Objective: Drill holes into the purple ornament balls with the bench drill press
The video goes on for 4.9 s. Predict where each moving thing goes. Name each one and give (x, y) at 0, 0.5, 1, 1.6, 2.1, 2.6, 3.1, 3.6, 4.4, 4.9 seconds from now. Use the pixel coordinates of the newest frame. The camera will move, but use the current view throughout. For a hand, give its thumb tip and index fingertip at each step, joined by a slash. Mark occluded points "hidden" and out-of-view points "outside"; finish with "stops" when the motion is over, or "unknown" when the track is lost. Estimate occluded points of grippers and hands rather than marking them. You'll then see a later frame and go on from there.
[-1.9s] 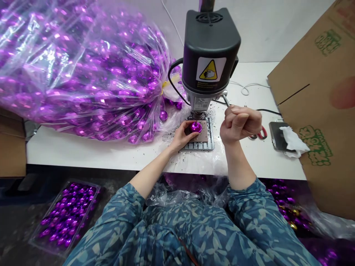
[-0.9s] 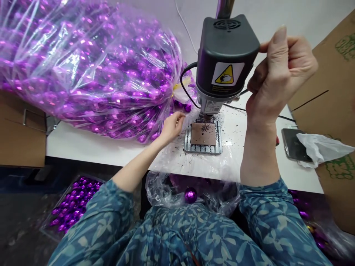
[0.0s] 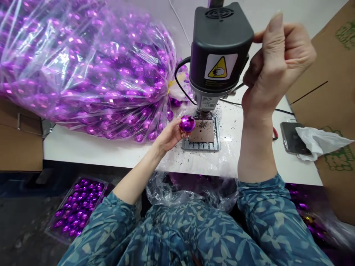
shiny purple ornament ball: (187, 124) (193, 130) (196, 133) (198, 123) (201, 127) (202, 128) (201, 129) (201, 128) hidden hidden
shiny purple ornament ball: (170, 115) (170, 115) (170, 115) (170, 115) (170, 115) (170, 115) (170, 115) (170, 115) (171, 111) (173, 107)
drill press feed lever: (239, 86) (238, 88) (239, 89) (240, 89) (239, 89) (236, 96) (236, 100) (237, 93) stops
left hand: (182, 119)/(189, 120) (196, 135)/(198, 132) (197, 132)/(196, 128) (199, 126)/(193, 120) (203, 133)/(198, 121) (205, 134)/(199, 123) (206, 134)/(199, 123) (205, 134)/(198, 123) (180, 116)/(180, 115) (178, 111)/(174, 100)
right hand: outside/(254, 44) outside/(255, 45) (288, 2)/(251, 47) (281, 19)/(252, 49) (276, 12)/(252, 48) (279, 66)/(248, 78) (258, 102)/(242, 101) (284, 67)/(249, 75) (284, 27)/(256, 55) (291, 31)/(253, 57)

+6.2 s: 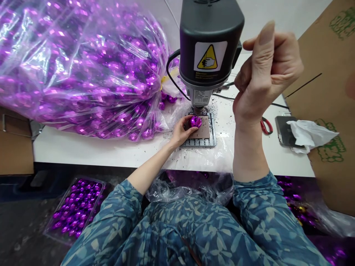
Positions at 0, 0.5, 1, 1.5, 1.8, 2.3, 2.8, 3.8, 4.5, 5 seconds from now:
shiny purple ornament ball: (196, 122) (197, 124) (197, 123) (197, 123) (195, 124) (184, 177) hidden hidden hidden hidden
shiny purple ornament ball: hidden hidden hidden hidden hidden hidden (175, 102) (193, 122) (198, 124) (198, 125)
drill press feed lever: (230, 83) (229, 87) (229, 91) (228, 94) (231, 80) (230, 80) (232, 79) (231, 82) (229, 89) (229, 95)
left hand: (199, 128)/(193, 117) (201, 131)/(195, 118) (202, 131)/(195, 118) (202, 130)/(195, 118) (200, 131)/(193, 121) (177, 112)/(181, 109) (178, 106)/(177, 98) (196, 123)/(191, 118) (200, 129)/(195, 119) (200, 129)/(194, 120)
right hand: (273, 26)/(244, 53) (266, 55)/(240, 70) (257, 86)/(238, 89) (249, 105)/(232, 101) (275, 0)/(245, 37) outside/(247, 36) (275, 1)/(245, 41) (271, 15)/(243, 44) (261, 67)/(239, 75) (247, 106)/(232, 103)

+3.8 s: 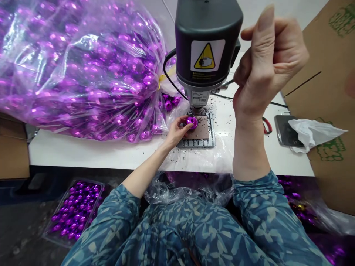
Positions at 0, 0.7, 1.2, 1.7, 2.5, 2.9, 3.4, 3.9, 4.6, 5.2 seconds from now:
shiny purple ornament ball: (191, 123) (196, 124) (196, 125) (191, 143) hidden hidden hidden hidden hidden hidden
shiny purple ornament ball: (169, 106) (169, 106) (169, 106) (169, 106) (168, 100) (183, 125) (186, 125) (190, 124) (196, 125) (196, 125)
drill press feed lever: (230, 82) (227, 90) (227, 95) (229, 81) (229, 81) (228, 82) (231, 78) (231, 77) (231, 79) (227, 91)
left hand: (194, 123)/(189, 118) (199, 129)/(194, 119) (199, 129)/(193, 120) (198, 151)/(195, 142) (173, 101)/(170, 96) (178, 116)/(186, 121) (185, 123)/(184, 120) (193, 127)/(187, 118) (200, 131)/(194, 118) (199, 131)/(193, 118)
right hand: (271, 10)/(241, 41) (261, 66)/(238, 74) (246, 107)/(231, 103) outside/(242, 34) outside/(243, 36) (279, 3)/(241, 38) outside/(249, 29) outside/(252, 21) outside/(246, 37) (264, 77)/(236, 106)

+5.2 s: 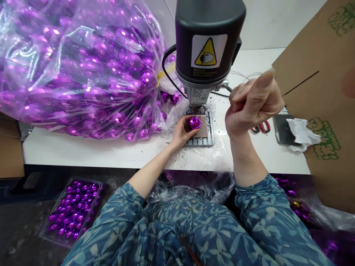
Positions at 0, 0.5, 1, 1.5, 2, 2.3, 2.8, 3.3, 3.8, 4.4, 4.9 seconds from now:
shiny purple ornament ball: (195, 123) (195, 124) (190, 127) (186, 179) hidden hidden hidden hidden hidden hidden hidden
shiny purple ornament ball: (174, 98) (174, 98) (174, 98) (174, 98) (174, 101) (184, 129) (189, 121) (194, 122) stops
drill press feed lever: (228, 89) (229, 90) (232, 79) (230, 77) (232, 76) (232, 78) (233, 79) (233, 79) (232, 80) (229, 88) (228, 92)
left hand: (199, 130)/(193, 117) (199, 130)/(192, 117) (196, 134)/(188, 122) (174, 114)/(177, 113) (174, 106)/(174, 94) (185, 129)/(177, 118) (191, 122)/(182, 119) (195, 127)/(189, 116) (199, 129)/(193, 118) stops
right hand: (267, 74)/(237, 104) (251, 100)/(231, 113) unknown

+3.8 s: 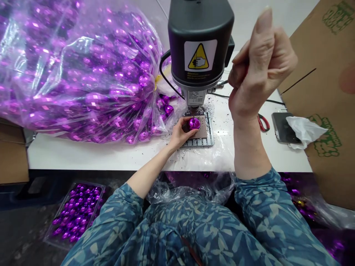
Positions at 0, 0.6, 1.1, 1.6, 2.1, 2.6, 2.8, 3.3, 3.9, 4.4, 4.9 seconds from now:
shiny purple ornament ball: (194, 124) (194, 124) (194, 124) (189, 170) hidden hidden hidden hidden hidden hidden hidden
shiny purple ornament ball: (169, 110) (169, 110) (169, 110) (169, 110) (178, 118) (187, 125) (187, 124) (190, 123) (194, 125) stops
drill press feed lever: (225, 83) (223, 90) (223, 93) (225, 78) (223, 78) (224, 80) (224, 79) (225, 79) (224, 80) (222, 89) (222, 91)
left hand: (198, 130)/(192, 119) (199, 130)/(192, 120) (200, 130)/(192, 120) (199, 173)/(196, 158) (173, 113)/(175, 109) (188, 125)/(187, 121) (191, 125)/(187, 120) (194, 123)/(189, 121) (198, 128)/(192, 119) stops
right hand: (268, 20)/(236, 69) (254, 93)/(232, 109) (242, 110)/(226, 116) outside/(238, 47) unknown

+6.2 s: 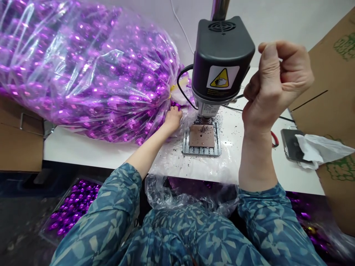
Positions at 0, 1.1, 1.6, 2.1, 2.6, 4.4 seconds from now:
shiny purple ornament ball: (177, 109) (193, 136) (198, 132) (203, 132) (202, 133) hidden
left hand: (177, 119)/(182, 117) (190, 131)/(190, 128) (200, 135)/(194, 127) (205, 138)/(201, 127) (206, 138)/(201, 127) (180, 111)/(183, 109)
right hand: (271, 46)/(259, 53) (272, 49)/(257, 53) (272, 50)/(258, 53) (284, 52)/(254, 54) (270, 78)/(255, 78) (266, 55)/(255, 57)

